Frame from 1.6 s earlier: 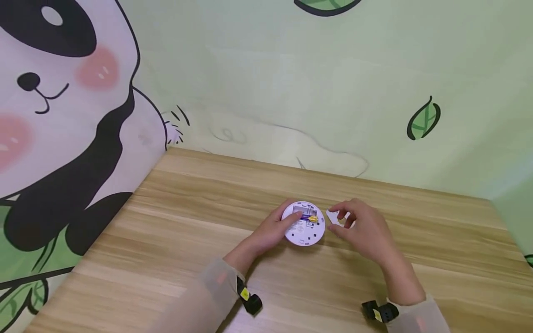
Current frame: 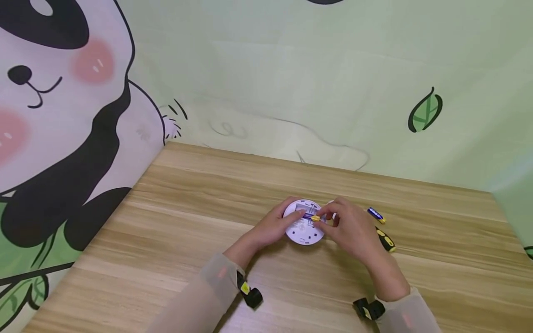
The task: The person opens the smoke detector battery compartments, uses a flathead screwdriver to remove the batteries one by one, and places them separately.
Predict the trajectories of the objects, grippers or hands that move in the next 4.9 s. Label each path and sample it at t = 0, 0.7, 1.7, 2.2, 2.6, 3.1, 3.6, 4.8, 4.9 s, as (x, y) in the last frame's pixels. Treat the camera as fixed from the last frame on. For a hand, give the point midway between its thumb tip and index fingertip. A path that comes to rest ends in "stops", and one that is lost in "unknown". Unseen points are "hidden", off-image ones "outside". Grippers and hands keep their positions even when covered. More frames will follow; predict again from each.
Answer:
blue and yellow battery: (311, 217) (311, 215) (327, 204) (344, 197) (357, 194) (368, 195) (376, 203) (382, 213) (382, 213)
right hand: (310, 218) (311, 214) (327, 205) (341, 197) (353, 195) (364, 196) (371, 202) (378, 212) (377, 212)

